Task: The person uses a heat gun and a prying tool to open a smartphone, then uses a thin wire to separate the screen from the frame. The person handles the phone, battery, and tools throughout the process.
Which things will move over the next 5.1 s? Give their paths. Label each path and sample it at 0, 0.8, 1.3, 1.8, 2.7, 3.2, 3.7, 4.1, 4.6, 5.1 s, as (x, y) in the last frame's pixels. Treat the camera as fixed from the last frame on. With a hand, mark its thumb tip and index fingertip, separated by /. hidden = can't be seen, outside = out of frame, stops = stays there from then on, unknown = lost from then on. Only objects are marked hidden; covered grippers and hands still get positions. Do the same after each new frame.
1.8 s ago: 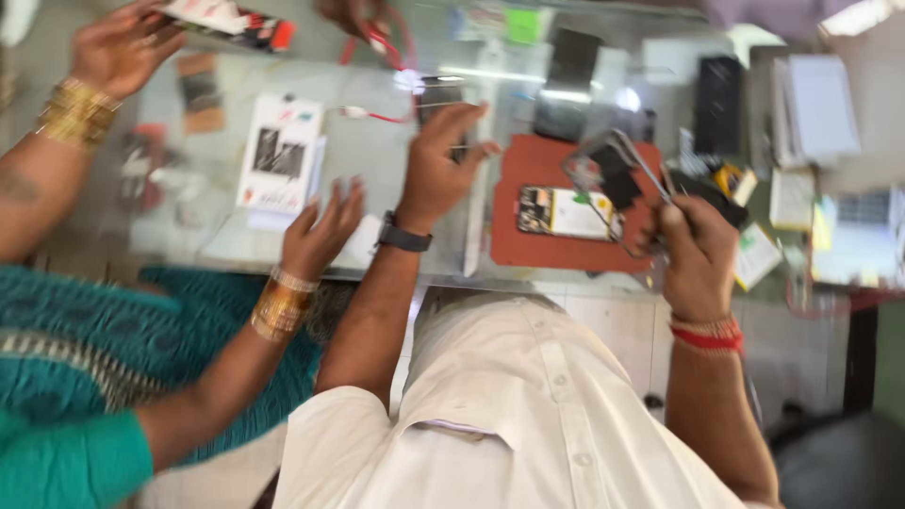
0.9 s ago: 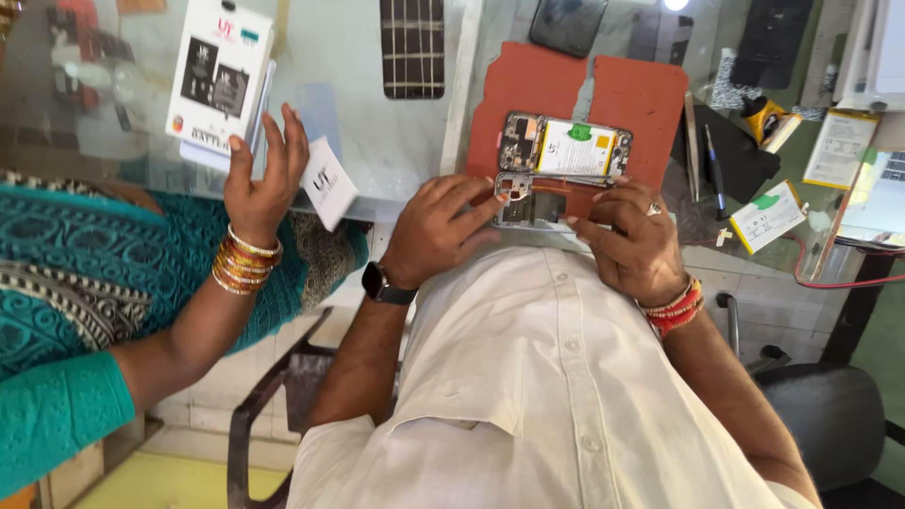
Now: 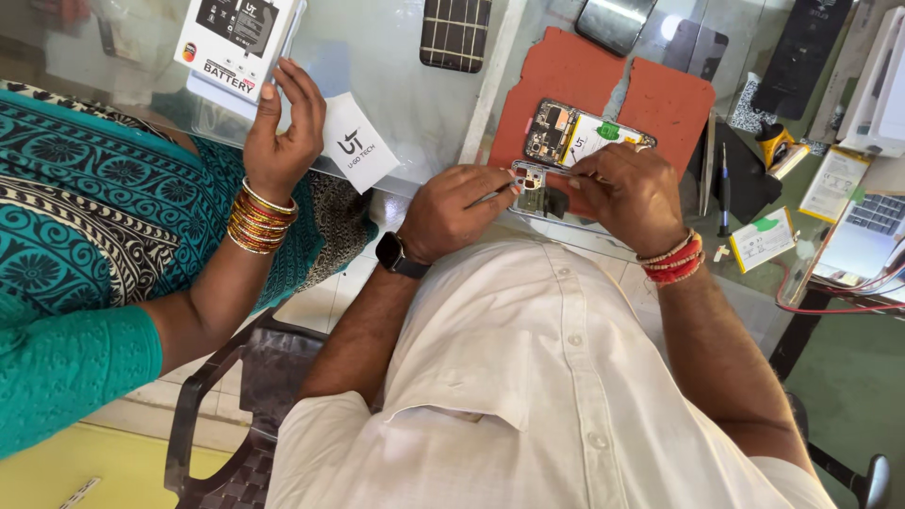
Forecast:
left hand: (506, 202)/(512, 191) (495, 180)/(503, 166) (485, 183)/(490, 172) (500, 208)/(502, 196) (505, 199)/(508, 187) (504, 198)/(509, 186) (504, 201)/(508, 187) (499, 205)/(504, 191) stops
right hand: (575, 177)/(579, 170) (558, 155)/(561, 140) (560, 148)/(568, 135) (579, 129)/(584, 123) (559, 159)/(564, 151) (551, 168)/(559, 145) (555, 163)/(561, 145) (565, 164)/(564, 152) (577, 161)/(568, 147) (572, 162)/(571, 150)

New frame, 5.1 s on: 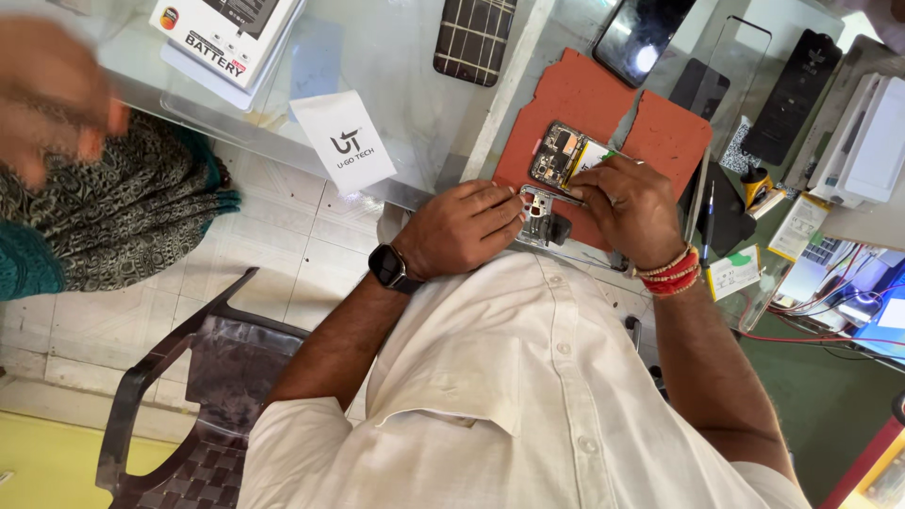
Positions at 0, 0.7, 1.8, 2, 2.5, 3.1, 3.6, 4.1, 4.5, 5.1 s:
light blue phone housing frame: (573, 225) (576, 221) (571, 221) (575, 223) (574, 218) (569, 216) (574, 217) (590, 218) (597, 173) (587, 164)
left hand: (508, 233)/(518, 218) (515, 225)/(522, 212) (512, 225)/(519, 211) (514, 223)/(519, 210) (513, 216)/(518, 202) (510, 213)/(514, 201) (512, 209)/(514, 201) (527, 190)/(537, 175) (549, 146)/(562, 99) (543, 183)/(560, 97)
right hand: (578, 191)/(579, 180) (574, 172)/(578, 166) (562, 173)/(572, 161) (565, 168)/(578, 155) (567, 161)/(576, 144) (564, 161)/(574, 142) (564, 155)/(572, 140) (652, 252)/(658, 222) (640, 202)/(650, 185) (647, 187)/(651, 167)

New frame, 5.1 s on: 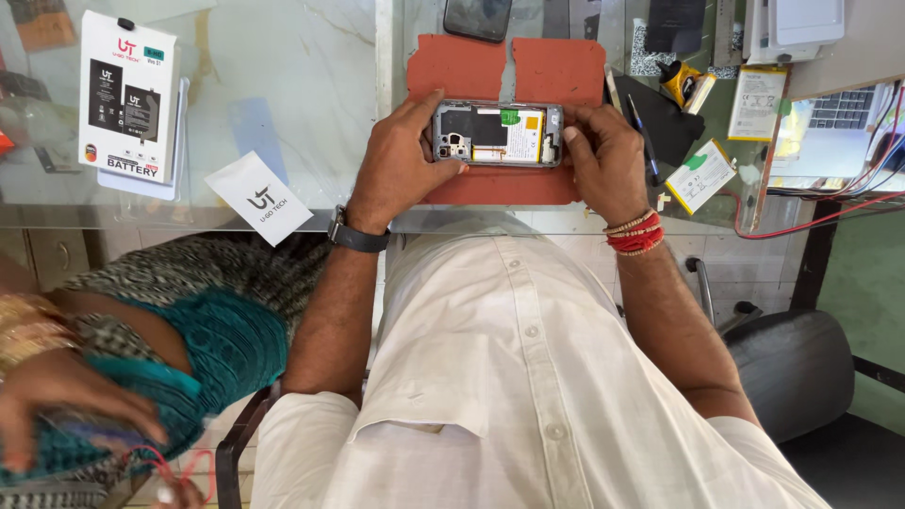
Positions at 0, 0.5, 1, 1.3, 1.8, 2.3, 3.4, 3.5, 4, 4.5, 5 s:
opened smartphone with exposed battery: (498, 134) (496, 136) (491, 137) (482, 138) (476, 139) (490, 139) (484, 133) (484, 133) (478, 133) (480, 134) (470, 133)
light blue phone housing frame: (498, 134) (496, 135) (489, 136) (478, 137) (468, 140) (487, 138) (482, 128) (481, 128) (474, 129) (475, 131) (462, 131)
left hand: (462, 169)/(441, 87) (460, 170)/(442, 89) (451, 170)/(430, 90) (439, 175)/(420, 90) (429, 183)/(415, 94) (444, 183)/(429, 93) (438, 171)/(424, 84) (438, 170)/(424, 82) (430, 171)/(413, 80) (427, 175)/(413, 79) (410, 167)/(403, 88)
right hand: (568, 131)/(564, 110) (552, 168)/(557, 113) (548, 177)/(551, 110) (539, 174)/(529, 118) (487, 177)/(486, 86) (570, 172)/(600, 101) (534, 175)/(563, 153) (533, 174)/(562, 151) (530, 171)/(561, 130) (526, 171)/(555, 110) (516, 176)/(529, 104)

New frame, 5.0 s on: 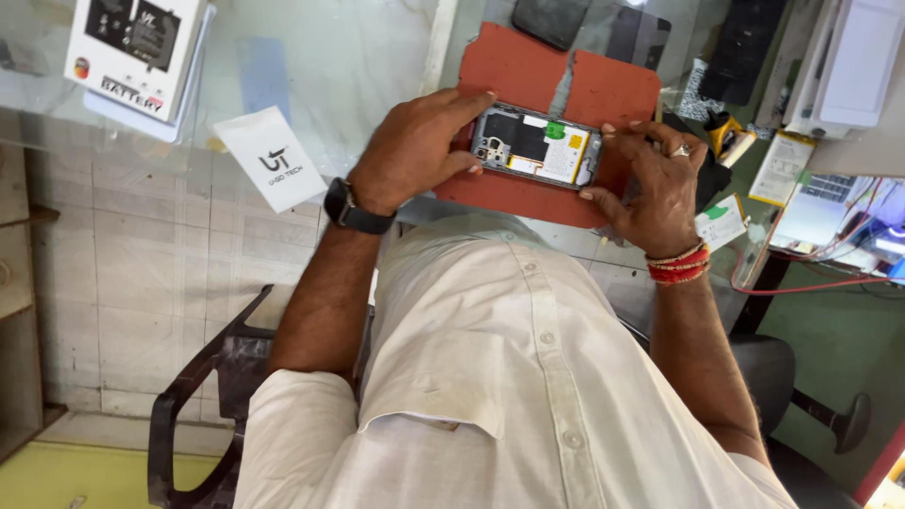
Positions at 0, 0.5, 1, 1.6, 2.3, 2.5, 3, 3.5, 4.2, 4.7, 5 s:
opened smartphone with exposed battery: (536, 146) (512, 140) (500, 140) (493, 143) (494, 140) (495, 142) (515, 144) (523, 150) (536, 152) stops
light blue phone housing frame: (536, 146) (512, 140) (500, 140) (493, 143) (494, 140) (495, 142) (515, 144) (523, 150) (536, 152) stops
left hand: (476, 169)/(493, 92) (452, 160)/(465, 88) (439, 158)/(455, 86) (438, 156)/(450, 96) (449, 158)/(459, 96) (453, 158)/(460, 93) (473, 135)/(468, 126) (487, 167)/(504, 107) (514, 167)/(521, 129) (526, 168)/(537, 122) (531, 166)/(538, 134)
right hand: (573, 199)/(605, 134) (472, 182)/(456, 144) (470, 176)/(450, 150) (463, 175)/(444, 147) (461, 178)/(443, 148) (458, 180)/(442, 143) (472, 179)/(491, 79) (509, 186)/(558, 87) (536, 185)/(585, 100) (542, 188)/(597, 98) (566, 192)/(621, 103)

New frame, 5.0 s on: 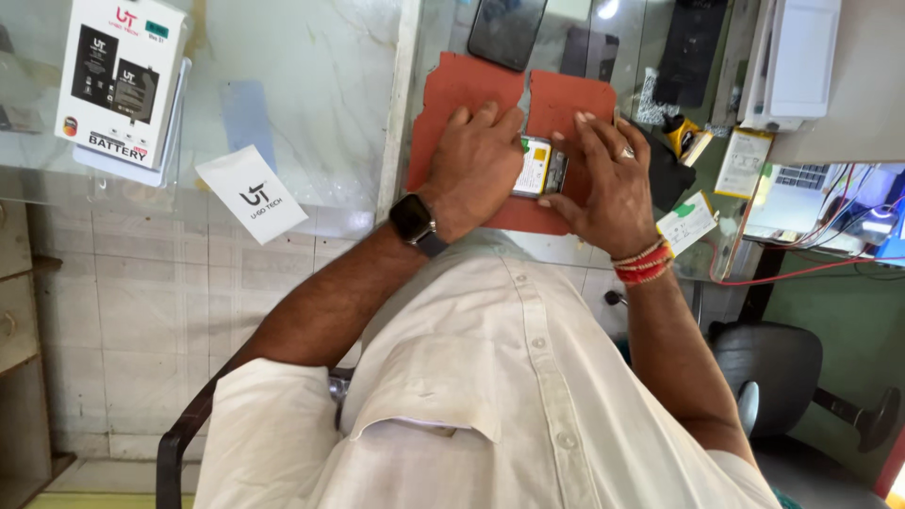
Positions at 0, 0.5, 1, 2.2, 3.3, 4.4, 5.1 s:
opened smartphone with exposed battery: (509, 161) (507, 160) (509, 162) (513, 164) (521, 169) (506, 168) (517, 206)
light blue phone housing frame: (509, 161) (507, 160) (509, 162) (513, 164) (521, 169) (506, 168) (517, 206)
left hand: (504, 178)/(508, 148) (550, 185)/(557, 133) (551, 176)/(553, 151) (557, 199)/(568, 148) (530, 195)/(559, 142) (476, 175)/(467, 112) (473, 206)/(464, 195)
right hand: (539, 199)/(579, 114) (550, 203)/(599, 120) (554, 202)/(594, 131) (568, 200)/(572, 190) (554, 210)/(572, 171) (523, 215)/(546, 144) (511, 230)/(533, 187)

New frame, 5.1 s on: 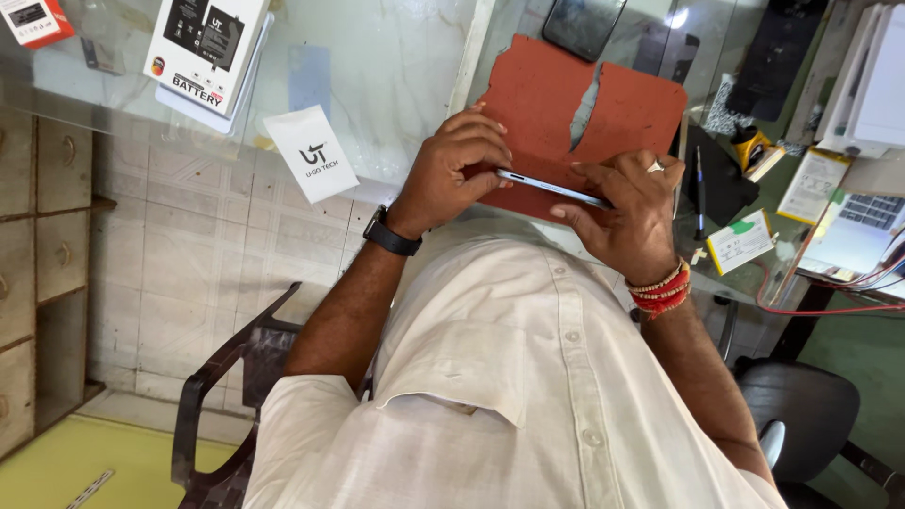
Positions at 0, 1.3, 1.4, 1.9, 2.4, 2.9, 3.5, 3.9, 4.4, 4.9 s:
opened smartphone with exposed battery: (557, 189) (577, 178) (578, 179) (608, 175) (598, 172) (601, 159) (599, 158) (615, 131) (601, 171) (577, 181)
light blue phone housing frame: (557, 189) (577, 178) (578, 179) (608, 175) (598, 172) (601, 159) (599, 158) (615, 131) (601, 171) (577, 181)
left hand: (511, 184)/(503, 171) (548, 174)/(548, 157) (573, 173)/(569, 156) (612, 166)/(601, 157) (581, 160)/(595, 151) (565, 134)/(586, 116) (581, 156)/(583, 159) (576, 165)/(582, 150) (557, 186)/(564, 176) (543, 180)/(558, 172)
right hand: (546, 213)/(577, 170) (617, 174)/(653, 111) (615, 171)/(651, 104) (631, 170)/(679, 104) (610, 185)/(625, 181) (606, 185)/(600, 174) (577, 191)/(576, 194) (659, 162)/(734, 107) (613, 184)/(632, 162) (584, 199)/(592, 172)

